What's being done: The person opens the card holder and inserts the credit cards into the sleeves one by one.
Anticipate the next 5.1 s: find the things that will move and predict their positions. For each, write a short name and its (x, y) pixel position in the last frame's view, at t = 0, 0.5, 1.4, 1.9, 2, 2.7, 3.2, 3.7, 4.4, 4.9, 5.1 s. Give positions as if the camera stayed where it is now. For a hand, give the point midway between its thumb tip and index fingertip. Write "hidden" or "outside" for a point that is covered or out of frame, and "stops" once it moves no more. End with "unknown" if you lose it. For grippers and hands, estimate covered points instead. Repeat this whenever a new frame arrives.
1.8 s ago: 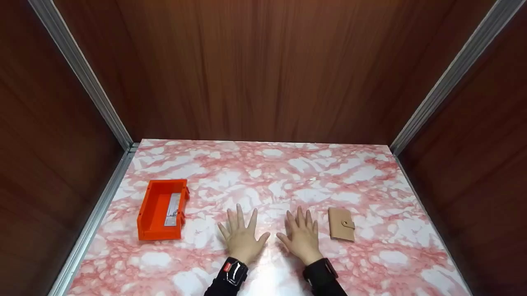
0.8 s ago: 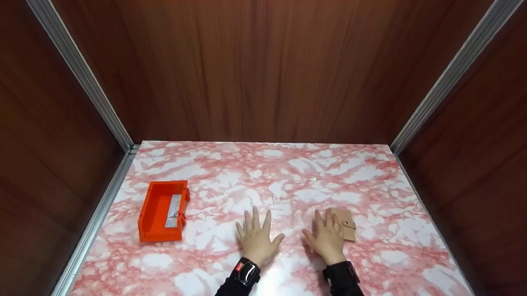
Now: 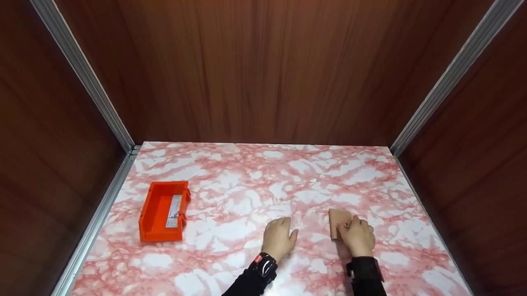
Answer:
tan card holder: (341, 224) (340, 224) (339, 224) (329, 223) (327, 222) (304, 217) (287, 217) (280, 216) (274, 215) stops
left hand: (297, 221) (305, 221) (316, 221) (314, 217) (313, 216) (298, 212) (282, 212) (275, 212) (270, 212) stops
right hand: (351, 219) (353, 223) (350, 223) (342, 219) (339, 218) (315, 213) (299, 212) (292, 213) (287, 213) stops

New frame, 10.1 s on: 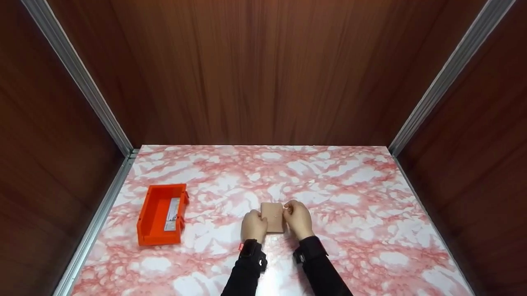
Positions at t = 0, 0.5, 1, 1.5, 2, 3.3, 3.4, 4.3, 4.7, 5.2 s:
left hand: (268, 215) (267, 215) (267, 215) (268, 215) (268, 215) (267, 214) (267, 213) (285, 221) stops
right hand: (290, 206) (294, 207) (298, 210) (300, 212) stops

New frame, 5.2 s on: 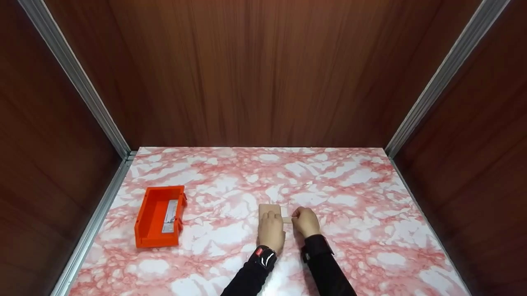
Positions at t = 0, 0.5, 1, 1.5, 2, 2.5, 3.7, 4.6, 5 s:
tan card holder: (270, 217) (270, 217) (270, 216) (270, 216) (270, 218) (268, 219) (263, 219) stops
left hand: (285, 222) (283, 221) (282, 219) (277, 213) (267, 212) (260, 213) (248, 218) (241, 219) (241, 220)

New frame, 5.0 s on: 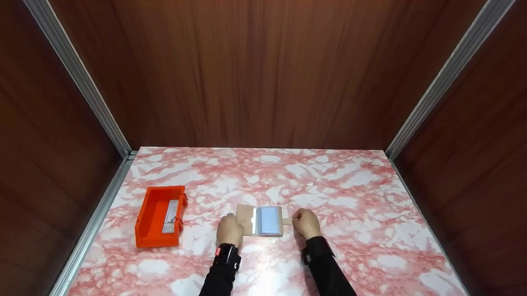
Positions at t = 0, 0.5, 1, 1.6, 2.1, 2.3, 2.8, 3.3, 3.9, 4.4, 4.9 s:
left hand: (241, 221) (241, 221) (241, 220) (241, 220) (241, 221) (241, 221) (241, 221) (243, 218) (240, 211) (227, 204) (205, 197)
right hand: (300, 217) (299, 217) (299, 214) (290, 216) (282, 224) stops

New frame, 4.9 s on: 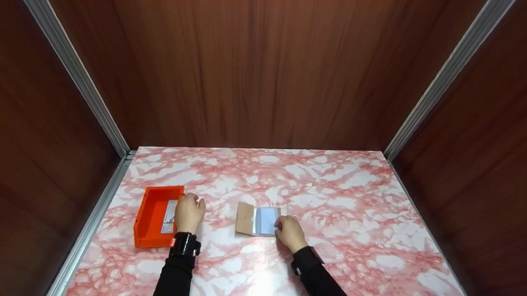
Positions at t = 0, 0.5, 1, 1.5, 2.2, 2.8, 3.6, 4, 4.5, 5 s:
white credit card: (169, 215) (169, 215) (169, 215) (169, 215) (169, 215) (173, 206) (173, 204) stops
left hand: (204, 197) (175, 197) (167, 203) (169, 210) (170, 215) (173, 212) (173, 210) (172, 209) stops

